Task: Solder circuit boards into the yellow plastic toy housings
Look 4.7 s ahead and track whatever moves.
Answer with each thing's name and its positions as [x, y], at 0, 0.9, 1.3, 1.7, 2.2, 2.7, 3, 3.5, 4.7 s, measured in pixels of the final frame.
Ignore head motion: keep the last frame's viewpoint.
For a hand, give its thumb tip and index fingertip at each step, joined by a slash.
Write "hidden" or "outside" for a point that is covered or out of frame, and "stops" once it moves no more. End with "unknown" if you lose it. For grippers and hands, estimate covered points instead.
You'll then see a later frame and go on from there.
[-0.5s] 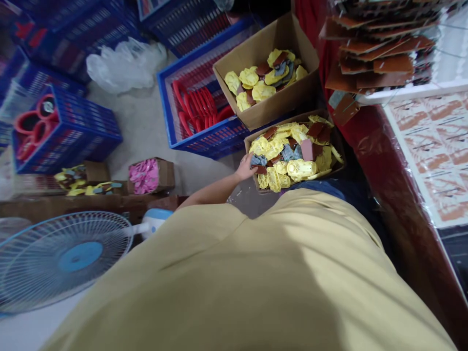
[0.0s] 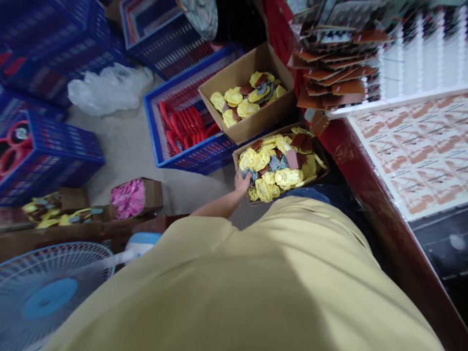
yellow toy housing: hidden outside outside [441, 233] [437, 251] [434, 253] [440, 254] [445, 257] [454, 268]
yellow toy housing: hidden hidden [457, 192] [457, 192] [457, 192] [457, 192] [457, 192] [457, 192] outside

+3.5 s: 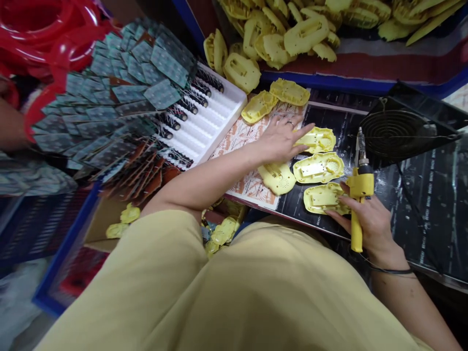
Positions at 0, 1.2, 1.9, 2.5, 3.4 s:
yellow soldering iron: [360, 192] [357, 189] [347, 197] [356, 195] [345, 192]
yellow toy housing: [325, 199] [323, 210] [312, 201] [308, 203] [308, 203]
yellow toy housing: [317, 140] [317, 149] [302, 139] stops
yellow toy housing: [276, 176] [305, 122] [296, 115] stops
green circuit board: hidden hidden hidden [101, 78] [290, 187]
left hand: [303, 149]/[311, 131] [317, 151]/[319, 128] [306, 166]/[318, 154] [146, 117]/[157, 114] [284, 189]/[277, 185]
right hand: [328, 206]/[334, 196] [327, 205]/[333, 193] [320, 210]/[326, 192] [328, 207]/[336, 191] [304, 186]/[319, 179]

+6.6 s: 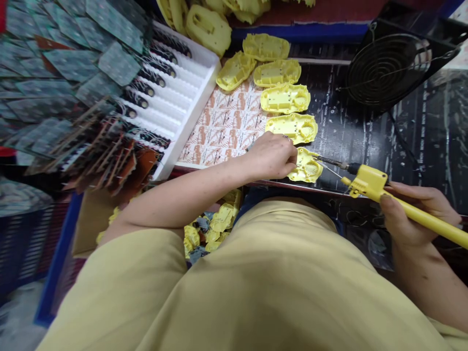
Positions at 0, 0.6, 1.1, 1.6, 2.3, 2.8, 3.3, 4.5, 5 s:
yellow soldering iron: [391, 200] [379, 201] [376, 200] [377, 195] [386, 180] [314, 127] [334, 124] [402, 156] [376, 185]
yellow toy housing: [292, 128] [292, 128] [292, 128] [292, 128] [292, 128] [292, 128] [307, 138] [306, 142] [306, 142]
green circuit board: hidden [249, 149] [249, 148] [251, 147] [252, 148] [261, 157] stops
green circuit board: hidden hidden hidden hidden hidden hidden [71, 56] hidden [256, 125]
left hand: [288, 162]/[287, 167] [290, 161]/[292, 167] [289, 161]/[291, 167] [289, 161]/[291, 167] [288, 161]/[291, 167] [298, 161]/[302, 163] [117, 96]/[122, 103] [288, 135]/[294, 137] [287, 142]/[292, 145]
right hand: [372, 193]/[385, 186] [357, 199]/[370, 193] [354, 196]/[367, 201] [369, 203]/[367, 198] [361, 181]/[381, 165] [305, 142]/[302, 134] [318, 146]/[317, 134] [371, 174]/[394, 129] [351, 183]/[363, 179]

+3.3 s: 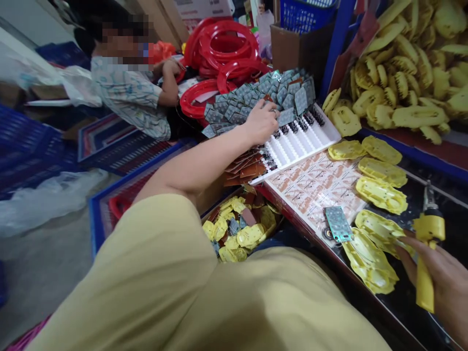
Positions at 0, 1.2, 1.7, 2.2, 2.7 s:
yellow soldering iron: [428, 246] outside outside [456, 340] outside
green circuit board: [269, 105] hidden [343, 194] stops
left hand: [271, 130]/[270, 134] [367, 220]/[371, 224] [361, 223]/[364, 229] stops
right hand: [398, 251]/[400, 239] outside [431, 324]/[456, 335] [423, 316]/[443, 331] [447, 318]/outside

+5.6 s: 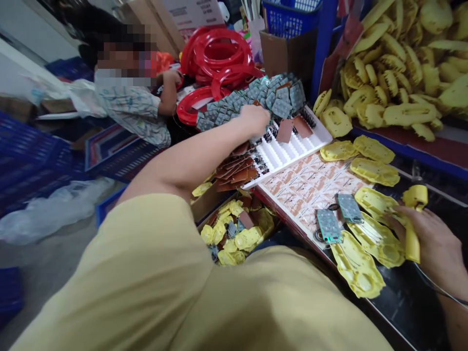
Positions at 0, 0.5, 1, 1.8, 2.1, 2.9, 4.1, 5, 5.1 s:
yellow soldering iron: [413, 219] [444, 232] outside [451, 262] [439, 259] [407, 220] [454, 313] outside outside
yellow toy housing: [377, 205] [391, 210] [416, 219] [416, 219] [416, 219] [382, 209] [393, 225] stops
green circuit board: [260, 105] [362, 210] [389, 233] [375, 239] [368, 239] [337, 189] hidden hidden hidden
left hand: [268, 127]/[266, 126] [371, 201]/[366, 187] [391, 236]/[387, 238] [405, 218]/[396, 219] [417, 222]/[397, 216] [371, 202]/[374, 202] [369, 211]/[372, 217] [370, 211]/[370, 217] [373, 210]/[375, 216]
right hand: [388, 218]/[388, 215] [391, 209]/[406, 208] [408, 221]/[428, 228] [396, 228]/[412, 232] [387, 228]/[403, 231] [377, 218]/[383, 207] [416, 288]/[431, 299] [438, 297]/[454, 298] [441, 295]/[458, 294]

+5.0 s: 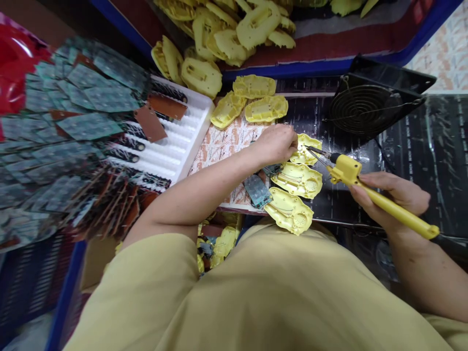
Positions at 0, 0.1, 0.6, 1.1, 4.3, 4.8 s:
yellow soldering iron: [367, 189] [370, 187] [363, 182] [373, 181] hidden hidden
left hand: [286, 150]/[291, 154] [288, 147]/[293, 151] [289, 145]/[295, 147] [288, 144]/[295, 147] [236, 222]/[238, 218] [250, 175]/[259, 168]
right hand: [347, 185]/[352, 181] [348, 183]/[353, 176] [340, 179]/[348, 180] [350, 175]/[365, 181] unknown

